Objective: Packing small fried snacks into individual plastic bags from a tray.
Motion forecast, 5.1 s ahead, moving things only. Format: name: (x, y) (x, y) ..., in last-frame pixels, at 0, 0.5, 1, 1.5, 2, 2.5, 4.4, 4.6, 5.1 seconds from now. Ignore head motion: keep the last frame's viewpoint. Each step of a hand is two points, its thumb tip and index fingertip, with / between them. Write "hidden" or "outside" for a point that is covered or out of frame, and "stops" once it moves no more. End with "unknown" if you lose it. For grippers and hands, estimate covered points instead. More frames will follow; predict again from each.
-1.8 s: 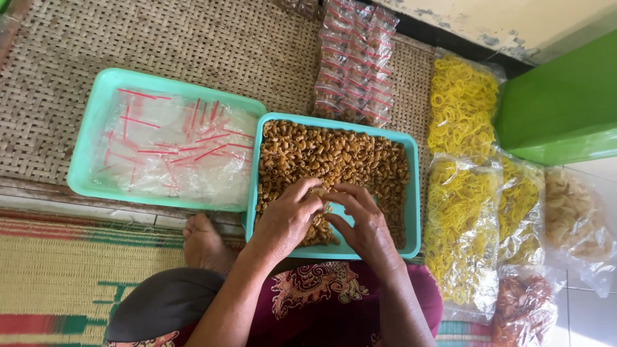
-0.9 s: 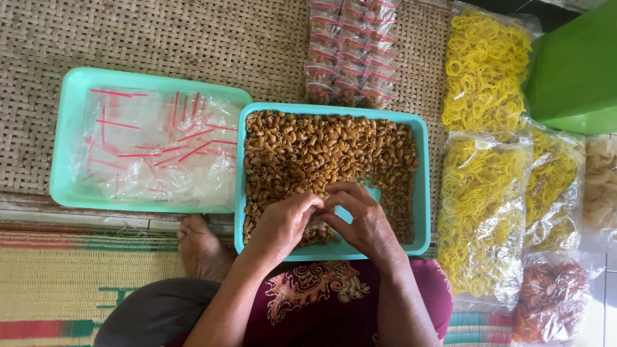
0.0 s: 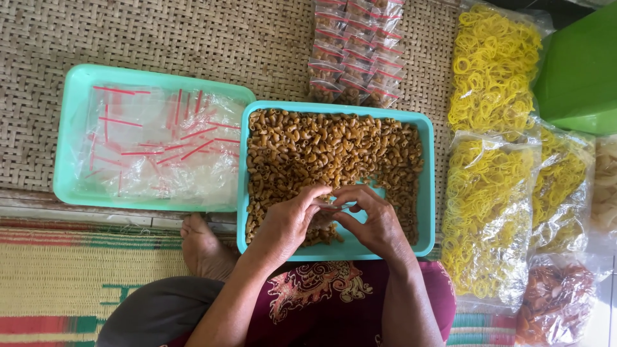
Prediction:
small zip bag filled with fried snacks: (323, 216) (322, 215) (320, 216) (323, 215) (324, 211) (336, 168) outside stops
left hand: (314, 211)/(326, 188) (314, 211)/(325, 187) (319, 210)/(321, 206) (318, 206)/(319, 205) (316, 204)/(317, 202) (314, 187)/(316, 168) (325, 173)/(325, 169) (325, 175)/(329, 155) (230, 127)/(230, 103)
right hand: (332, 214)/(334, 203) (334, 213)/(335, 210) (332, 213)/(337, 206) (325, 212)/(328, 201) (328, 213)/(328, 205) (355, 166)/(350, 161) outside (353, 63)/(343, 55) (419, 171)/(417, 162)

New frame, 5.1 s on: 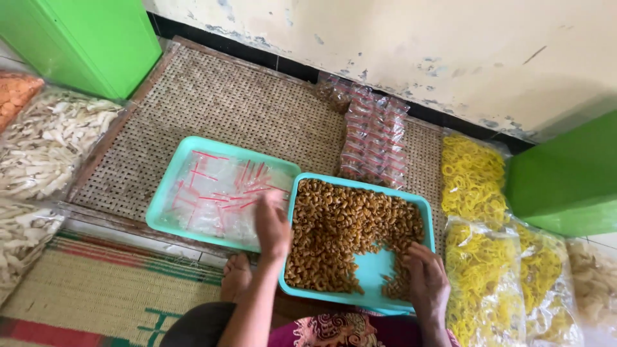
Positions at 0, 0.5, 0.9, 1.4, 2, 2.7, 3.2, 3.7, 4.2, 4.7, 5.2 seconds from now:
small clear zip bag with red strip: hidden hidden hidden hidden (270, 189) (360, 255) (354, 256) (352, 266) (361, 269) (369, 273) (361, 260)
left hand: (276, 211)/(279, 195) (268, 222)/(252, 203) (265, 223)/(255, 201) (269, 215)/(259, 207) (268, 199)/(254, 177) (349, 256)/(368, 226) (344, 254)/(342, 252) (346, 262)/(346, 259) (356, 270)/(362, 260) (358, 277)/(359, 278) (348, 261)/(353, 267)
right hand: (412, 260)/(410, 252) (398, 262)/(396, 255) (377, 271)/(374, 261) (364, 279)/(359, 271) (364, 287)/(362, 282) (363, 265)/(361, 254) (366, 264)/(369, 250) (367, 268)/(367, 260) (369, 273)/(372, 272) (375, 277)/(377, 277) (374, 258)/(365, 252)

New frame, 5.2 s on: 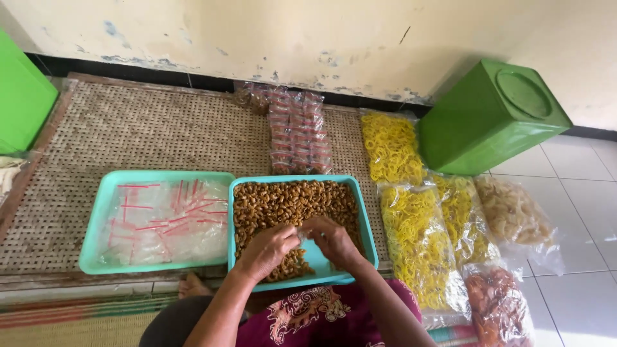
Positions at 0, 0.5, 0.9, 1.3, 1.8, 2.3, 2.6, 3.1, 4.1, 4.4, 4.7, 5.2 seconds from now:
small clear zip bag with red strip: (300, 236) (282, 217) (287, 218) (289, 219) (289, 220) (294, 223) stops
left hand: (290, 242)/(296, 245) (271, 223)/(276, 225) (275, 222)/(278, 223) (278, 224)/(284, 224) (277, 226)/(283, 225) (282, 228)/(284, 231) stops
right hand: (308, 230)/(300, 228) (296, 228)/(304, 194) (299, 235)/(295, 227) (299, 215)/(296, 208) (304, 222)/(296, 208) (302, 254)/(300, 232) (302, 247)/(300, 242) (307, 226)/(306, 220) (293, 259)/(290, 233) (301, 247)/(298, 243) (304, 221)/(299, 216) (307, 226)/(303, 216)

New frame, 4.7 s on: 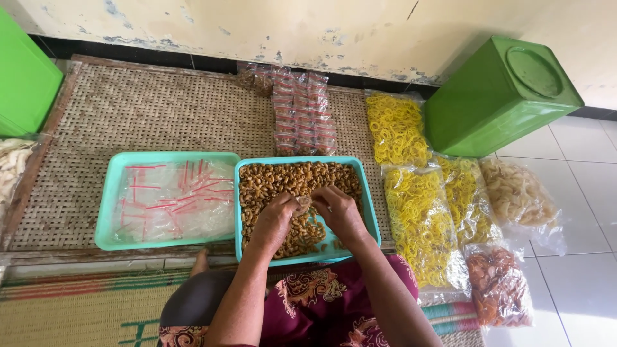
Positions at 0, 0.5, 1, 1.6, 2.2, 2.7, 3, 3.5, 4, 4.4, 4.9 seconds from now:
right hand: (314, 202)/(309, 197) (317, 208)/(313, 197) (303, 248)/(303, 228) (302, 205)/(302, 200) (304, 246)/(303, 222) (300, 243)/(299, 238) (308, 212)/(310, 206) (314, 211)/(316, 201) (294, 253)/(300, 241) (312, 220)/(311, 216) (309, 207)/(309, 206)

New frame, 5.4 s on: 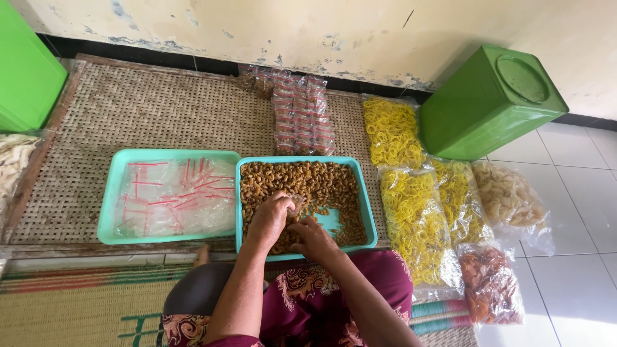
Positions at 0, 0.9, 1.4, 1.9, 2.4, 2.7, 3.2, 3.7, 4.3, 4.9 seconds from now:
right hand: (291, 250)/(290, 229) (306, 224)/(305, 220) (301, 201)/(299, 196) (307, 245)/(316, 228) (297, 247)/(299, 236) (306, 237)/(303, 230) (297, 207)/(293, 196) (318, 233)/(324, 209) (303, 219)/(303, 213) (307, 198)/(306, 183)

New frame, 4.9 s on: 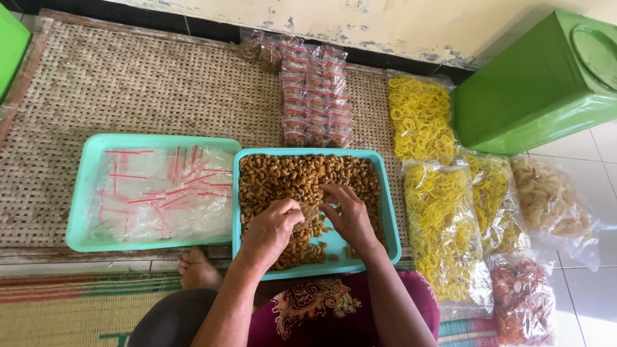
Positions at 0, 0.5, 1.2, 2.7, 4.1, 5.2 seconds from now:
right hand: (321, 204)/(320, 186) (311, 212)/(311, 198) (314, 212)/(315, 201) (322, 217)/(320, 210) (310, 230)/(309, 205) (320, 250)/(330, 209)

